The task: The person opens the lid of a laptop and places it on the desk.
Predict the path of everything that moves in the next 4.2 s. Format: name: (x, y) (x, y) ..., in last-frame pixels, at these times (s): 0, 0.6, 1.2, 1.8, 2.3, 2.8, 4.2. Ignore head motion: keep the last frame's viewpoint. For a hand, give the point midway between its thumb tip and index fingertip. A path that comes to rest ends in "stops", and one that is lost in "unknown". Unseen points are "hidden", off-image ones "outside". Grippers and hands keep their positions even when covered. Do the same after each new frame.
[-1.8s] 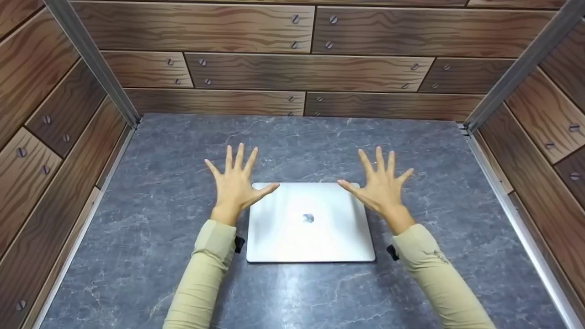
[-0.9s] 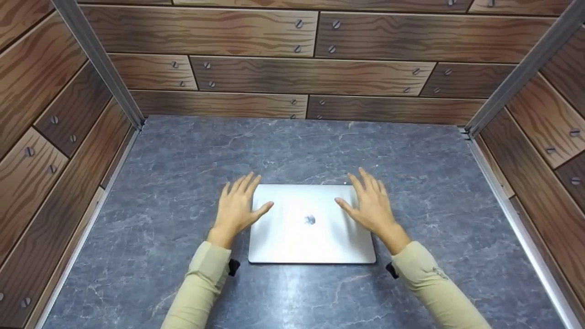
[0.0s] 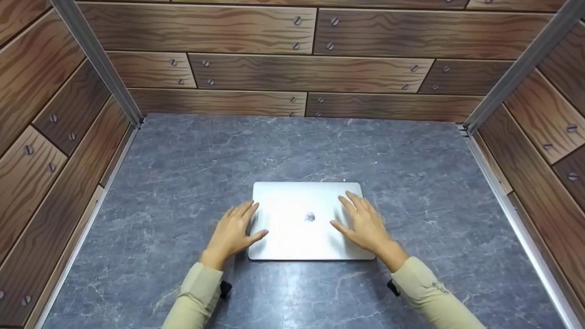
left hand: (273, 220) (270, 237) (267, 241) stops
right hand: (343, 212) (335, 232) (330, 245) (329, 245) (330, 244) (330, 244) (332, 240)

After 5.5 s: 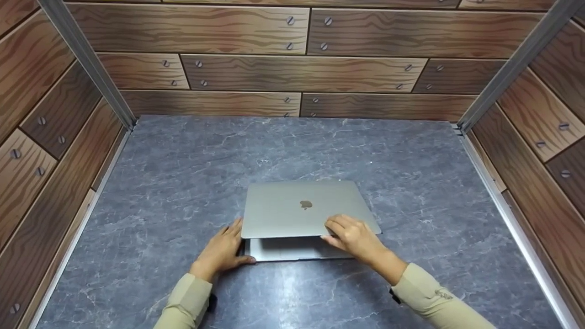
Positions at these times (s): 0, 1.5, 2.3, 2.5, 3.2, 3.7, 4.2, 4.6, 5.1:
right hand: (330, 234) (331, 209) (332, 194) (332, 191) (330, 172) (331, 166) (328, 174) (324, 180) (324, 181)

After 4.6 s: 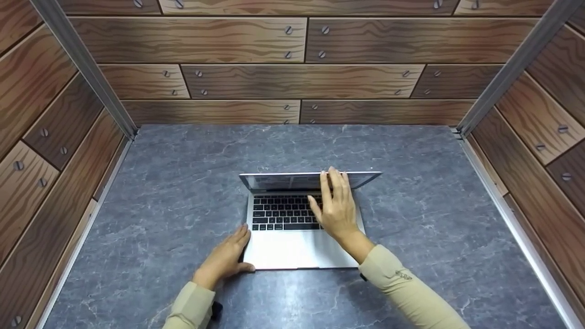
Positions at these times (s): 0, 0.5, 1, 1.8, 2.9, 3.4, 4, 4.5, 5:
silver laptop: (306, 218) (306, 217) (306, 216) (307, 212) (307, 205) (307, 203) (307, 201) stops
right hand: (324, 187) (324, 188) (326, 181) (326, 172) (325, 157) (325, 154) (323, 148) (322, 144) (321, 139)

